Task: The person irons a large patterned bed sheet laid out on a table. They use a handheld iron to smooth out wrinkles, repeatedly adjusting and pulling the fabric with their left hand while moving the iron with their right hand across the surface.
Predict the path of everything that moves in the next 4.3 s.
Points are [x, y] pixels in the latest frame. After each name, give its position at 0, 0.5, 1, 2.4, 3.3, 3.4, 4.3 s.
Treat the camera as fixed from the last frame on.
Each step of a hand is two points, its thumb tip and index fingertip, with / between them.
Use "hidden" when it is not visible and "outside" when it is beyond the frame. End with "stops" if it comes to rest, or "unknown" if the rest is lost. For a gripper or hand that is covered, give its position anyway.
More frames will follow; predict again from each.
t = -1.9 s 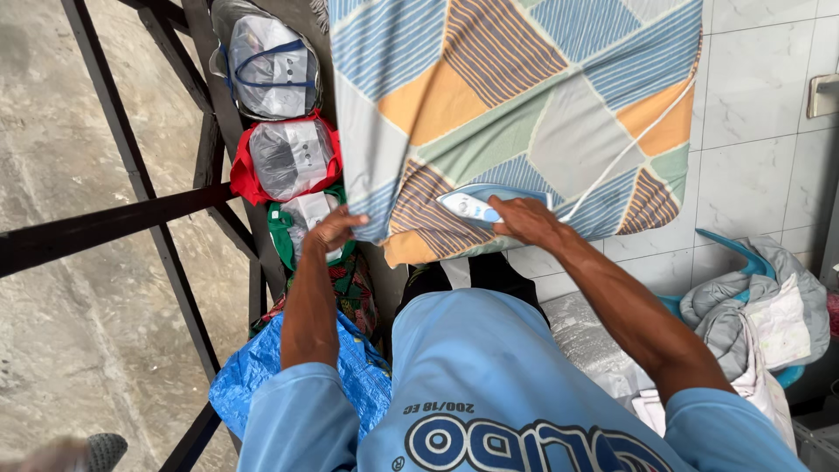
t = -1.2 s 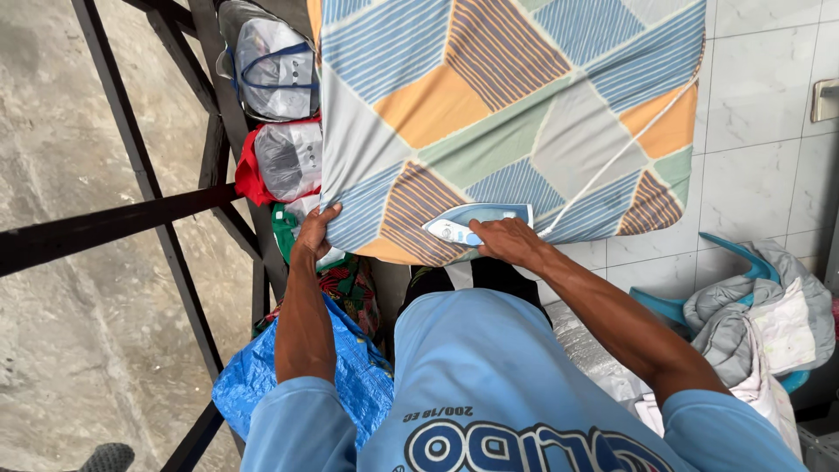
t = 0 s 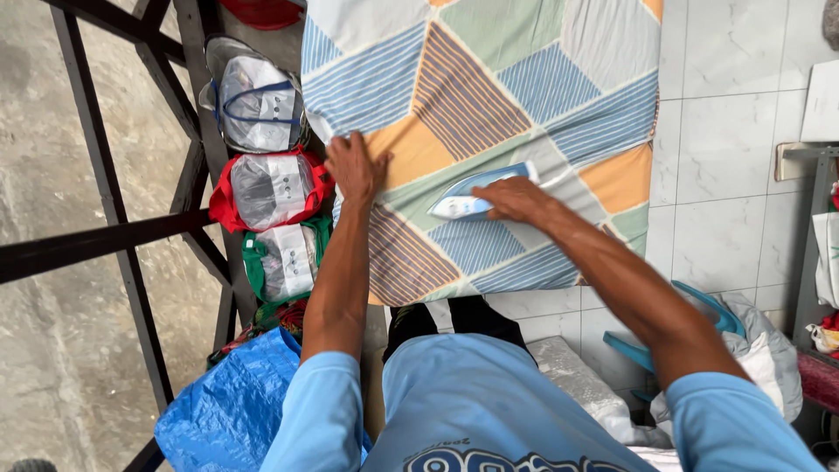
blue and white clothes iron: [481, 195] [478, 188] [463, 164] [541, 153] [582, 182] [594, 180] [616, 185]
geometric patterned bed sheet: [481, 121] [486, 122] [489, 112] [442, 60] [466, 84] [467, 86] [538, 35]
left hand: [390, 157]/[363, 145] [369, 132]/[356, 132] [367, 131]/[353, 132] [407, 165]/[383, 138] [528, 255]/[516, 245] [537, 255]/[521, 240] [580, 210]/[592, 192]
right hand: [489, 214]/[476, 198] [482, 209]/[478, 197] [468, 182]/[460, 165] [549, 178]/[532, 149] [593, 194]/[584, 184] [601, 184]/[589, 169] [627, 188]/[619, 174]

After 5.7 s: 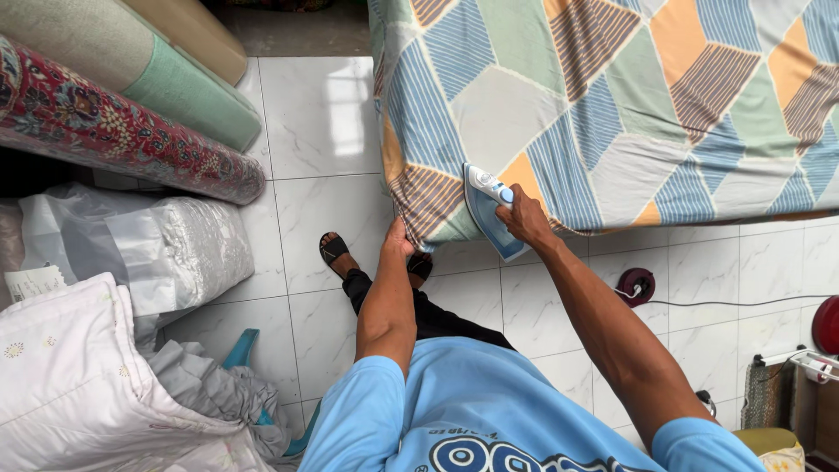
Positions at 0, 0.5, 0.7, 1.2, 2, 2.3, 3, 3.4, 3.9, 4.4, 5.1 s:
blue and white clothes iron: [496, 211] [498, 214] [500, 209] [489, 203] [404, 243] [404, 221] [372, 201] [384, 212] [386, 167] [353, 208] [359, 223]
geometric patterned bed sheet: [616, 98] [617, 103] [613, 103] [588, 110] [563, 114] [562, 111] [544, 95] [545, 95] [533, 111] [526, 108] [524, 113]
left hand: [416, 202]/[428, 204] [393, 221]/[404, 211] [377, 229]/[394, 219] [355, 262]/[351, 245] [331, 272]/[327, 251] [331, 272]/[328, 245] [288, 266]/[295, 240] [278, 258]/[294, 235] [273, 253]/[284, 232] [260, 256]/[278, 238] [257, 253]/[266, 233]
right hand: [501, 209]/[511, 201] [505, 207]/[516, 199] [507, 207]/[519, 199] [492, 202]/[502, 189] [411, 247]/[416, 231] [407, 217]/[414, 201] [373, 193]/[383, 184] [380, 204]/[390, 187] [383, 152]/[398, 147] [347, 197]/[362, 187] [356, 223]/[361, 208]

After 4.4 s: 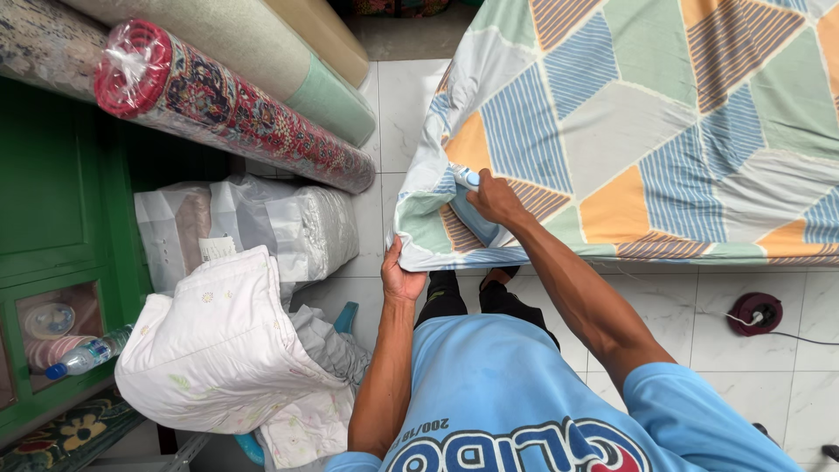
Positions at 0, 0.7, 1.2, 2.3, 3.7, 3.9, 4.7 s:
blue and white clothes iron: [473, 202] [478, 216] [498, 232] [651, 202] [643, 208] [614, 226] [573, 255]
geometric patterned bed sheet: [662, 118] [660, 123] [663, 135] [712, 134] [736, 135] stops
left hand: [396, 237]/[409, 223] [396, 233]/[401, 218] [396, 235]/[399, 218] [464, 284]/[469, 278] [436, 280]/[443, 270] [478, 305]/[486, 295] [470, 293]/[468, 274]
right hand: [470, 192]/[483, 184] [477, 216]/[481, 203] [497, 245]/[502, 230] [663, 217]/[663, 198] [648, 219]/[647, 204] [619, 242]/[617, 224] [582, 269]/[581, 252]

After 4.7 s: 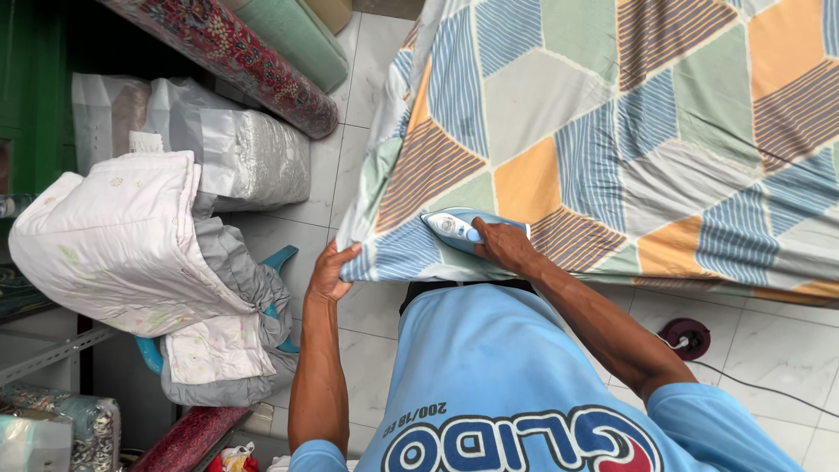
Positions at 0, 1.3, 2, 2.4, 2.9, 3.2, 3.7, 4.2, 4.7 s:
blue and white clothes iron: [471, 232] [499, 232] [653, 306] [672, 279] [683, 261] [679, 256] [674, 241] [666, 228] [671, 237]
geometric patterned bed sheet: [629, 138] [692, 142] [741, 135] [722, 137] [758, 127] [771, 137] [740, 142] [724, 149] [724, 131]
left hand: [357, 247]/[363, 231] [382, 234]/[383, 226] [427, 149]/[422, 155] [460, 142]/[454, 147] [554, 100]/[556, 90] [641, 91]/[656, 74] [646, 85]/[650, 77] [687, 60]/[685, 61] [557, 122]/[553, 100]
right hand: [476, 246]/[479, 231] [508, 243]/[513, 227] [660, 315]/[676, 309] [685, 292]/[690, 283] [694, 275]/[700, 263] [688, 273]/[691, 261] [674, 259]/[682, 247] [665, 248]/[671, 236] [675, 257]/[677, 242]

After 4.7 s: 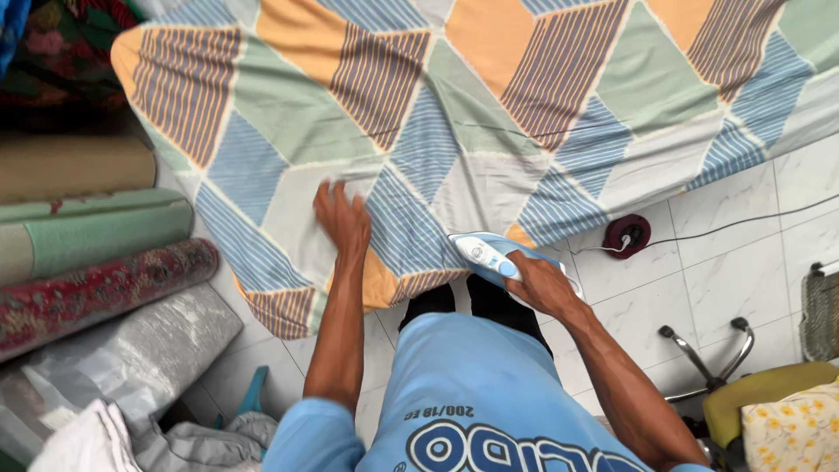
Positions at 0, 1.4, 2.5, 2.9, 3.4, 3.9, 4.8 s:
blue and white clothes iron: [501, 261] [468, 278] [461, 253] [449, 229] [446, 193] [441, 191] [424, 197]
left hand: [359, 196]/[343, 180] [298, 244]/[277, 249] [343, 97]/[338, 69] [412, 65]/[412, 68] [404, 48]/[401, 43] [298, 138]/[274, 127] [363, 97]/[344, 67]
right hand: [510, 282]/[509, 262] [478, 287]/[482, 267] [463, 264]/[477, 249] [451, 241]/[465, 227] [444, 204]/[460, 194] [442, 199]/[457, 192] [427, 202]/[439, 192]

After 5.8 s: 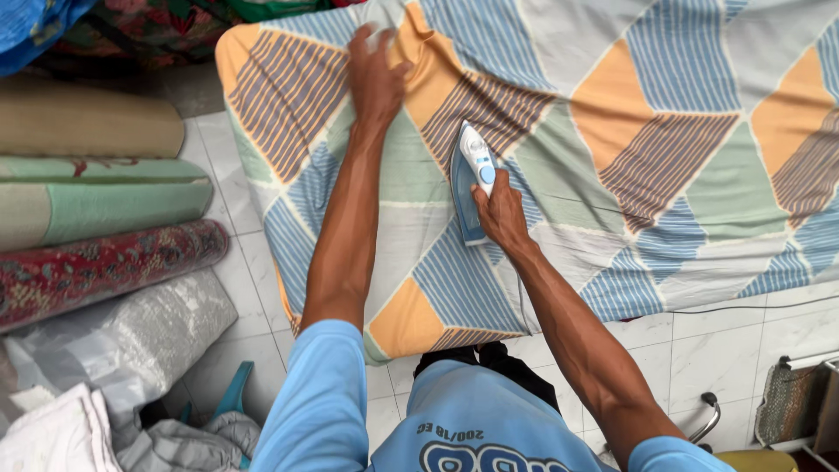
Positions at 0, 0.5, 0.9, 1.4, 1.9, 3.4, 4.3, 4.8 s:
blue and white clothes iron: [473, 181] [472, 215] [466, 216] [460, 200] [455, 209] [406, 194] [364, 175] [360, 186]
geometric patterned bed sheet: [570, 170] [579, 163] [576, 160] [574, 159] [576, 161] [567, 163] [556, 144] [556, 156]
left hand: [410, 64]/[390, 35] [326, 123]/[316, 127] [410, 92]/[380, 65] [417, 42]/[403, 39] [353, 131]/[328, 106] [327, 189]/[316, 190] [256, 162]/[252, 165] [261, 160]/[257, 167]
right hand: [476, 188]/[488, 183] [477, 224]/[488, 214] [468, 226]/[479, 212] [463, 210]/[476, 194] [458, 217]/[472, 203] [410, 198]/[424, 185] [364, 179]/[380, 169] [366, 191]/[372, 161]

